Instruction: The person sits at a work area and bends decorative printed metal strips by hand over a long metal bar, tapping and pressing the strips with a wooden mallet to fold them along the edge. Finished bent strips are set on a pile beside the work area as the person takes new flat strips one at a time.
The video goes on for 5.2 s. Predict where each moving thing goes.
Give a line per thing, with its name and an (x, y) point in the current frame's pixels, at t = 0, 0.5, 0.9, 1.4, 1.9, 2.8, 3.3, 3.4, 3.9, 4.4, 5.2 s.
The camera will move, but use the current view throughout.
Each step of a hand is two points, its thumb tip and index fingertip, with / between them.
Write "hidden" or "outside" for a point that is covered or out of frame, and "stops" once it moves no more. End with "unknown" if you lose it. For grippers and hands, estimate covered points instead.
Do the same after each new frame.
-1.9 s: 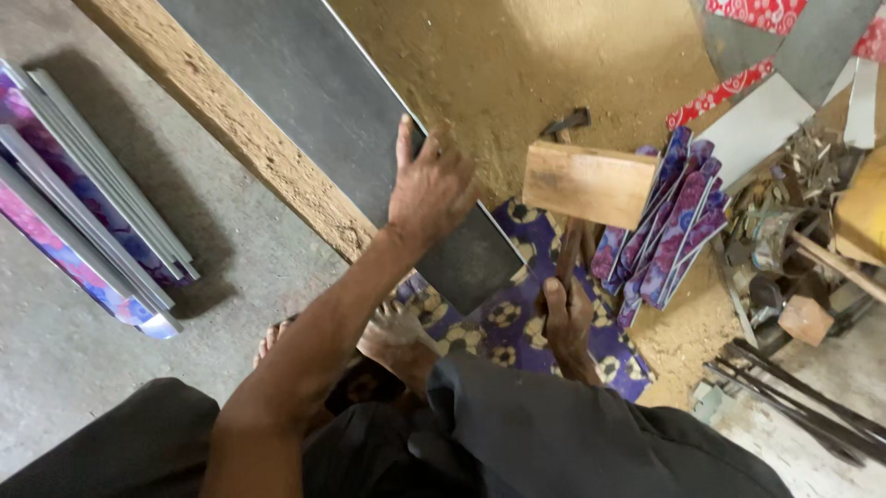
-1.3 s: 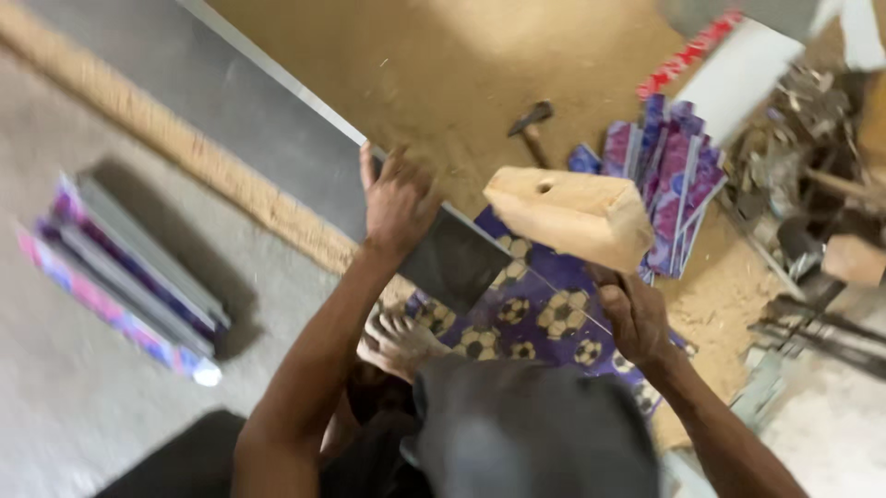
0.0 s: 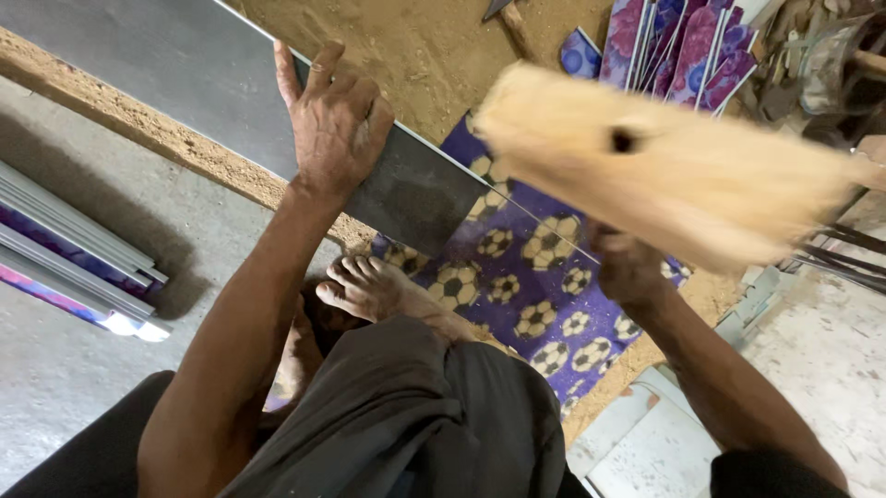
wooden mallet: (658, 169) (506, 106) (619, 124) (531, 175) (518, 148) (693, 60) (429, 53) (485, 26) (471, 45) (747, 62) outside
long thin metal wire: (395, 122) (396, 124) (399, 121) (396, 120) (335, 75) (329, 67) (324, 68) (326, 69) (264, 14) (306, 55) (254, 51)
left hand: (375, 98)/(368, 104) (379, 98)/(366, 94) (379, 96)/(371, 78) (373, 95)/(363, 100) (293, 33)/(289, 37) (301, 39)/(298, 38) (312, 37)/(305, 27) (315, 38)/(302, 25) (479, 150)/(464, 131) (485, 156)/(460, 165) (475, 157)/(460, 134)
right hand: (613, 222)/(595, 235) (573, 200)/(587, 223) (617, 231)/(607, 223) (600, 237)/(593, 235) (587, 234)/(586, 239) (578, 153)/(559, 129) (512, 161)/(531, 170) (515, 156)/(524, 156) (475, 176)/(478, 146) (550, 162)/(531, 165) (515, 114)/(507, 124)

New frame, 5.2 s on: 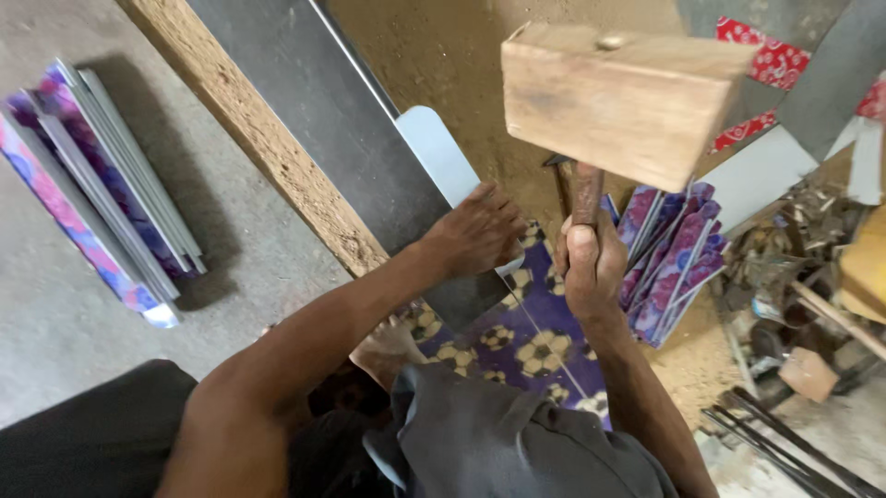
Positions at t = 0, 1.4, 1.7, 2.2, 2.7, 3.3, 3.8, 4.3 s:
wooden mallet: (620, 104) (438, 75) (488, 112) (515, 152) (509, 168) stops
purple floral metal strip: (446, 159) (401, 172) (405, 172) (405, 171) (400, 169) (410, 151) (406, 270) (599, 309)
long thin metal wire: (388, 113) (371, 100) (371, 100) (371, 100) (371, 100) (381, 69) (324, 164) (339, 218)
left hand: (518, 250)/(510, 228) (389, 176)/(345, 90) (391, 179)/(346, 93) (397, 175)/(349, 91) (364, 142)/(321, 84) (251, 61)/(262, 47) outside outside
right hand: (583, 227)/(567, 233) (495, 189)/(501, 184) (521, 213)/(516, 214) (542, 255)/(540, 246) (527, 242)/(538, 237) (459, 184)/(457, 179) (449, 280)/(455, 279) (614, 324)/(607, 326)

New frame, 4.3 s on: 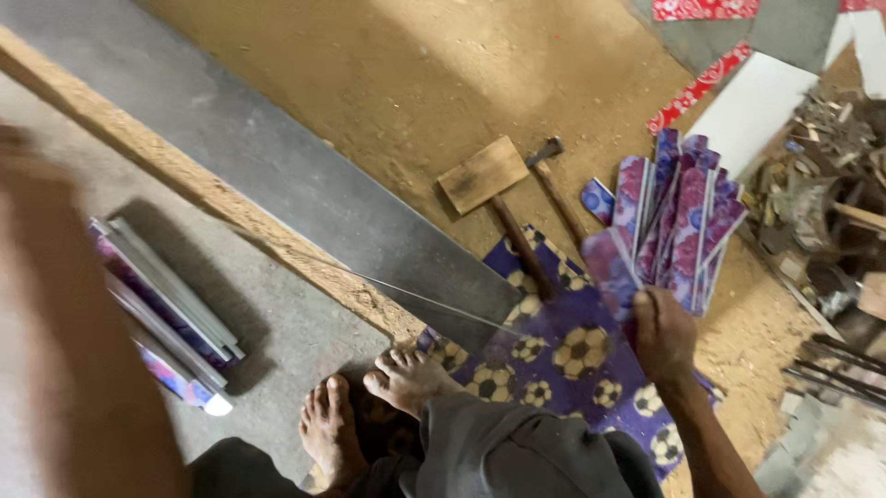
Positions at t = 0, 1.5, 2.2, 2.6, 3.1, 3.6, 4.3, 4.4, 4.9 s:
small metal-headed hammer: (559, 205) (550, 198) (511, 214) (395, 236) (390, 238) (389, 234) (433, 286) (454, 301) (454, 301)
purple floral metal strip: (617, 284) (286, 136) (298, 160) (302, 163) (303, 164) (302, 161) (287, 163) (294, 165) (328, 137)
long thin metal wire: (339, 268) (230, 217) stops
left hand: outside/(3, 77) (312, 186)/(301, 212) (303, 171)/(298, 160) (310, 178)/(306, 188) (309, 177)/(302, 194) (307, 178)/(305, 198) (301, 187)/(291, 207) (313, 196)/(301, 227) (317, 197)/(321, 200)
right hand: (640, 295)/(635, 298) (559, 228)/(569, 214) (526, 265)/(533, 221) (433, 278)/(421, 244) (427, 274)/(408, 241) (420, 279)/(404, 244) (474, 280)/(479, 260) (480, 255)/(485, 237) (507, 219)/(515, 205)

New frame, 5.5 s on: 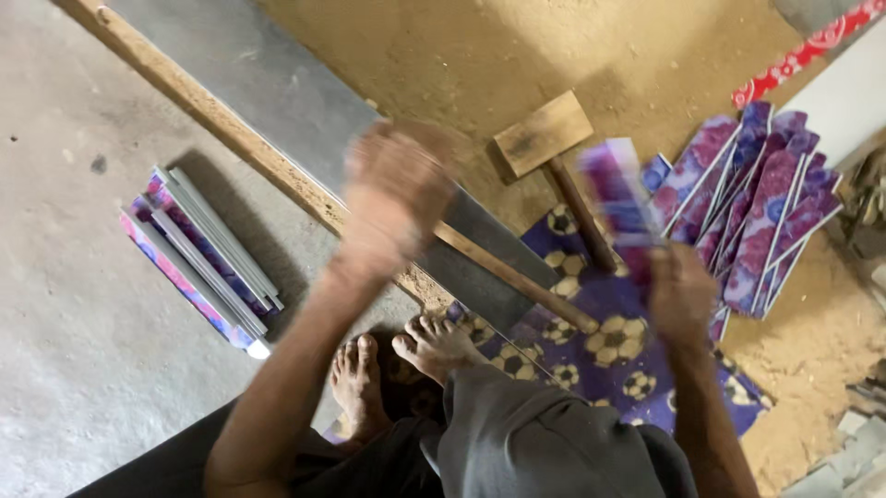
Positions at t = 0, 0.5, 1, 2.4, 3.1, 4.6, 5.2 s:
wooden mallet: (544, 134) (544, 134) (544, 134) (544, 134) (544, 134) (547, 127) (436, 144)
purple floral metal strip: hidden (158, 274) (186, 303) (327, 142) (327, 144) (296, 149) (308, 162)
long thin metal wire: (305, 177) (305, 177) (305, 177) (305, 177) (170, 154) (313, 182) (313, 182)
left hand: (427, 170)/(428, 177) (181, 191)/(181, 194) (154, 256)/(156, 266) (324, 135)/(333, 127) (206, 173)/(205, 165) (293, 147)/(251, 128) (308, 189)/(302, 144)
right hand: (655, 253)/(648, 259) (578, 352)/(582, 333) (409, 349)/(402, 330) (390, 350)/(383, 332) (382, 345)/(401, 321) (572, 230)/(578, 231) (464, 278)/(474, 278)

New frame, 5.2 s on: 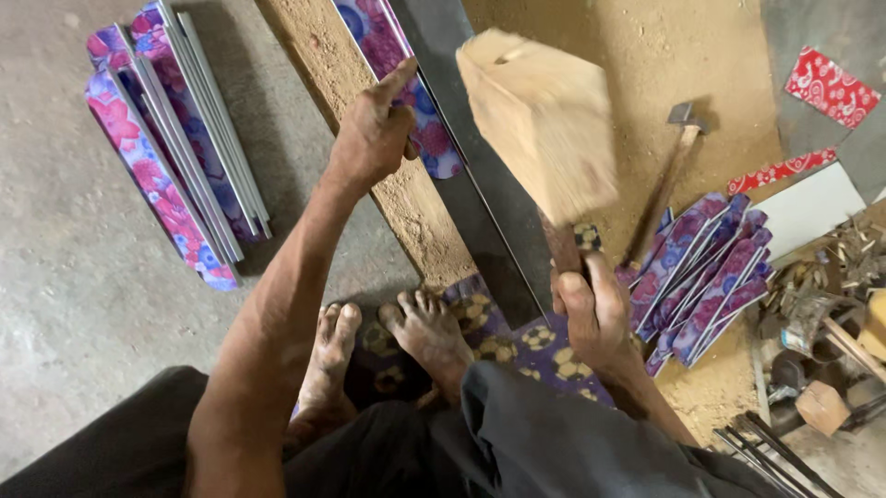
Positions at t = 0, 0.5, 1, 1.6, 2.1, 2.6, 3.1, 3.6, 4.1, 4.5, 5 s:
wooden mallet: (540, 125) (497, 125) (528, 151) (517, 152) (496, 152) (546, 128) (596, 129) (505, 92) (493, 70) (480, 44) (472, 52)
purple floral metal strip: (406, 86) (404, 86) (416, 107) (416, 108) (409, 99) (413, 105) (423, 130) (438, 148) (444, 165) stops
left hand: (396, 116)/(404, 62) (393, 117)/(403, 63) (394, 118)/(400, 66) (399, 119)/(403, 65) (369, 78)/(366, 38) outside/(367, 8) (355, 48)/outside (374, 69)/(375, 20) (381, 84)/(383, 34) stops
right hand: (564, 270)/(557, 273) (559, 273)/(545, 284) (556, 277)/(546, 286) (546, 272)/(538, 282) (542, 273)/(536, 274) (542, 252)/(523, 268) (556, 259)/(534, 261) (542, 242)/(522, 259) (539, 220)/(523, 239) (529, 208)/(514, 230) (528, 218)/(514, 236)

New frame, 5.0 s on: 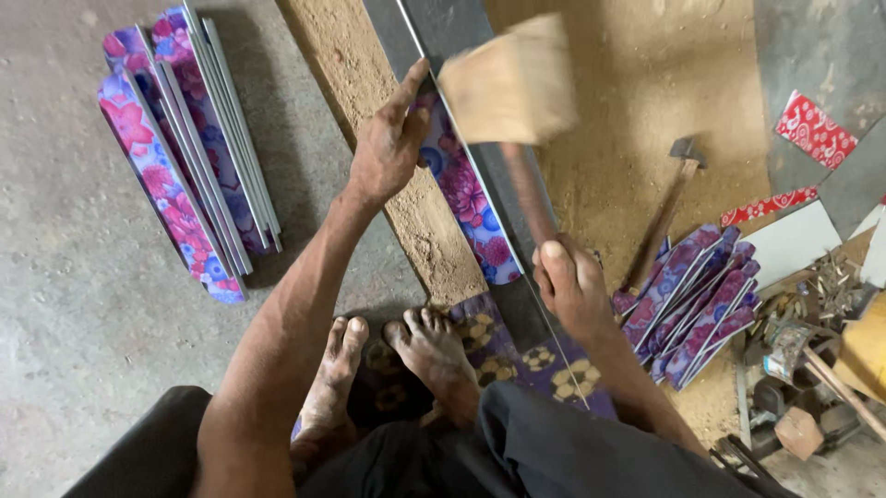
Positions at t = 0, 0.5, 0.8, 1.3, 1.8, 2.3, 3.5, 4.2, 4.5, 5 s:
wooden mallet: (509, 86) (548, 110) (585, 126) (528, 177) (575, 287) (569, 268) (525, 122) (609, 153) (615, 215) (634, 219)
purple floral metal strip: (468, 187) (467, 191) (468, 191) (464, 191) (462, 178) (463, 176) (470, 190) (466, 192) (490, 191) (526, 177)
long thin metal wire: (467, 152) (467, 152) (467, 152) (467, 152) (467, 152) (467, 152) (467, 152) (451, 93) (531, 98) (605, 102)
left hand: (414, 109)/(416, 62) (417, 110)/(421, 74) (414, 106)/(426, 100) (412, 105)/(427, 99) (404, 89)/(419, 81) (408, 85)/(419, 76) (409, 105)/(416, 97) (457, 171)/(444, 154) (523, 230)/(547, 193) (536, 223)/(550, 195)
right hand: (555, 249)/(537, 264) (564, 261)/(546, 273) (579, 276)/(555, 300) (571, 321)/(556, 322) (398, 339)/(392, 319) (413, 333)/(416, 319) (562, 268)/(559, 272) (580, 280)/(595, 279) (588, 332)/(593, 327) (595, 335)/(594, 340)

